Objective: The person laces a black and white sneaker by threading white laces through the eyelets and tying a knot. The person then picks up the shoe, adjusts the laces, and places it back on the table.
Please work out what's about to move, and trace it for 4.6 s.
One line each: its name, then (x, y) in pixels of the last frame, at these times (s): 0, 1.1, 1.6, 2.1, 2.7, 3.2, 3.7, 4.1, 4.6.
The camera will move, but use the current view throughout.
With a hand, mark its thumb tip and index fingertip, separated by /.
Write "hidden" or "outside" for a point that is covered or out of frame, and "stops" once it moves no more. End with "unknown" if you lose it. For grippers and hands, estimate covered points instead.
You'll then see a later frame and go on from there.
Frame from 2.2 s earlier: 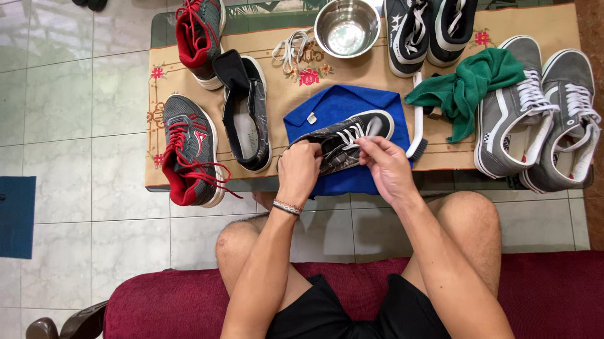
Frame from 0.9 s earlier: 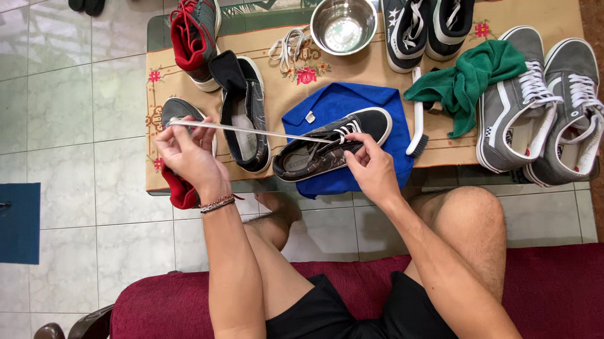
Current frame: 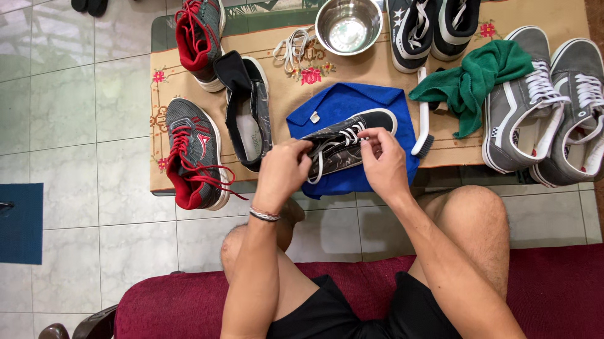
white shoelace: (340, 143) (349, 136) (353, 135) (330, 138) (319, 136) (345, 143) (354, 137) (353, 138) (344, 144)
left hand: (306, 155)/(313, 147) (328, 148)/(332, 143) (327, 157)/(336, 154) (307, 143)/(313, 138) (295, 132)/(299, 124) (322, 164)/(326, 157) (364, 224)/(353, 226) (334, 153)/(331, 155) (336, 138)/(338, 139)
right hand: (365, 142)/(359, 136) (352, 150)/(347, 147) (344, 153)/(321, 138) (349, 149)/(350, 144) (345, 139)/(342, 131) (369, 109)/(374, 104) (418, 88)/(411, 85) (405, 132)/(405, 137) (348, 137)/(345, 130)

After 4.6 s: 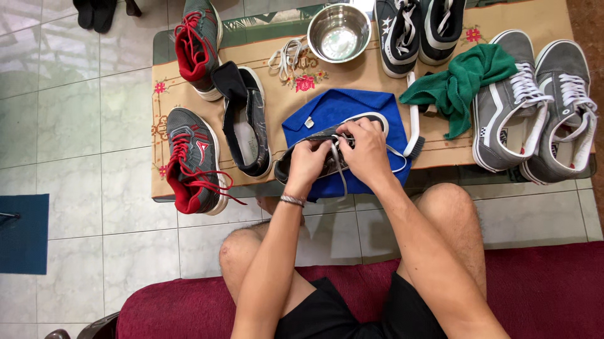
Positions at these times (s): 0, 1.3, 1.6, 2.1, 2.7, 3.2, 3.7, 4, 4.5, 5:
white shoelace: (338, 146) (336, 149) (336, 150) (338, 144) (344, 140) (343, 141) (344, 140) (344, 141) (339, 136) (342, 134)
left hand: (331, 140)/(333, 142) (330, 140)/(331, 138) (327, 141)/(328, 140) (325, 141)/(325, 138) (329, 139)/(328, 136) (329, 139)/(329, 138) (333, 147)/(332, 141) (334, 146)/(332, 140) (327, 135)/(331, 144) (320, 125)/(330, 140)
right hand: (341, 139)/(339, 133) (338, 136)/(337, 134) (337, 137)/(336, 135) (343, 138)/(342, 135) (330, 164)/(330, 158) (324, 177)/(321, 182) (357, 142)/(363, 142) (362, 119)/(351, 117) (357, 118)/(331, 115) (364, 114)/(350, 118)

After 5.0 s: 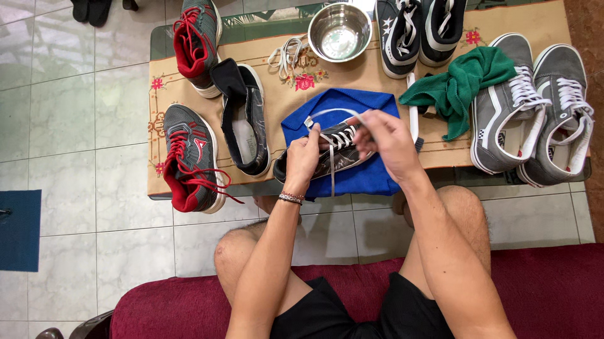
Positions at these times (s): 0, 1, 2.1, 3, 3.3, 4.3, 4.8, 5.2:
left hand: (320, 125)/(329, 141) (326, 157)/(332, 153) (328, 150)/(332, 148) (325, 147)/(334, 140) (322, 148)/(341, 132) (313, 154)/(330, 149) (320, 154)/(332, 146) (328, 156)/(336, 148)
right hand: (364, 115)/(350, 119) (328, 182)/(328, 185) (358, 189)/(349, 188) (338, 157)/(341, 154) (338, 157)/(341, 155) (341, 153)/(344, 157) (339, 156)/(343, 159) (339, 151)/(343, 154)

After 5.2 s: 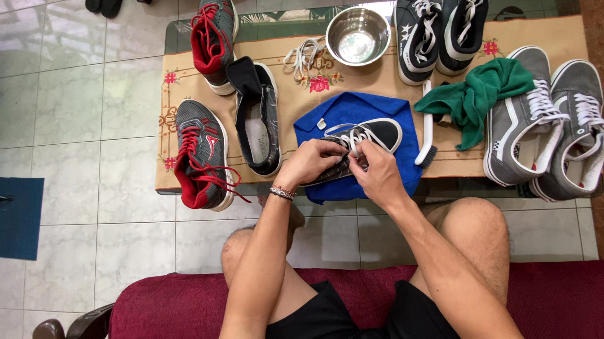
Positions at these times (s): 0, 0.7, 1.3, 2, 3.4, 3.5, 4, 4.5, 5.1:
white shoelace: (355, 138) (350, 139) (317, 146) (311, 146) (345, 140) stops
left hand: (340, 160)/(349, 152) (324, 157)/(328, 159) (233, 137)/(233, 137) (214, 129)/(215, 129) (309, 159)/(325, 149) (311, 164)/(330, 153) (341, 160)/(341, 152) (333, 156)/(335, 139) (342, 162)/(337, 144)
right hand: (352, 155)/(356, 159) (346, 166)/(346, 155) (349, 161)/(347, 150) (349, 157)/(347, 150) (354, 151)/(348, 143) (354, 151)/(348, 143) (349, 154)/(343, 148) (362, 148)/(358, 142) (350, 142)/(347, 138)

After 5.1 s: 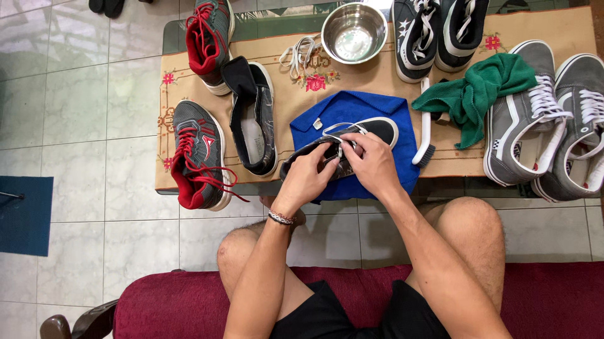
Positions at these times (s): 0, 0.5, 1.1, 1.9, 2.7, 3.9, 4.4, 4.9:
white shoelace: (342, 142) (342, 141) (335, 148) (331, 149) (357, 134) (378, 119) (366, 140) (354, 145)
left hand: (335, 162)/(332, 144) (334, 151)/(345, 129) (328, 133)/(328, 131) (322, 137)/(323, 135) (339, 154)/(334, 156) (345, 159)/(342, 153) (346, 160)/(343, 154) (340, 150)/(343, 150)
right hand: (344, 143)/(342, 138) (345, 142)/(342, 136) (348, 152)/(344, 147) (344, 155)/(344, 151) (405, 62)/(380, 80) (461, 42)/(423, 68) (403, 99)/(390, 113) (353, 153)/(360, 138)

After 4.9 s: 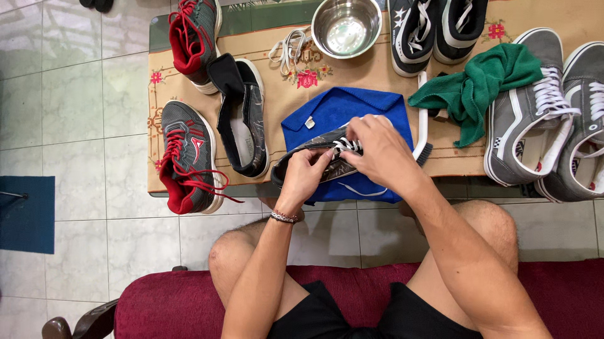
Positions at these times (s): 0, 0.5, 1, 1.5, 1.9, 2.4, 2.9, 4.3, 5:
white shoelace: (345, 147) (337, 148) (338, 147) (337, 147) (337, 151) (338, 147) (332, 146) (338, 142) (337, 148)
left hand: (332, 151)/(335, 151) (335, 159)/(337, 155) (334, 158)/(336, 152) (337, 158)/(339, 153) (341, 159)/(342, 153) (339, 152)/(338, 154) stops
right hand: (345, 155)/(352, 140) (341, 150)/(344, 149) (337, 154)/(338, 152) (336, 150)/(342, 150) (333, 132)/(326, 136) (321, 130)/(314, 135) (350, 152)/(342, 157) (342, 158)/(349, 160) (343, 162)/(341, 157)

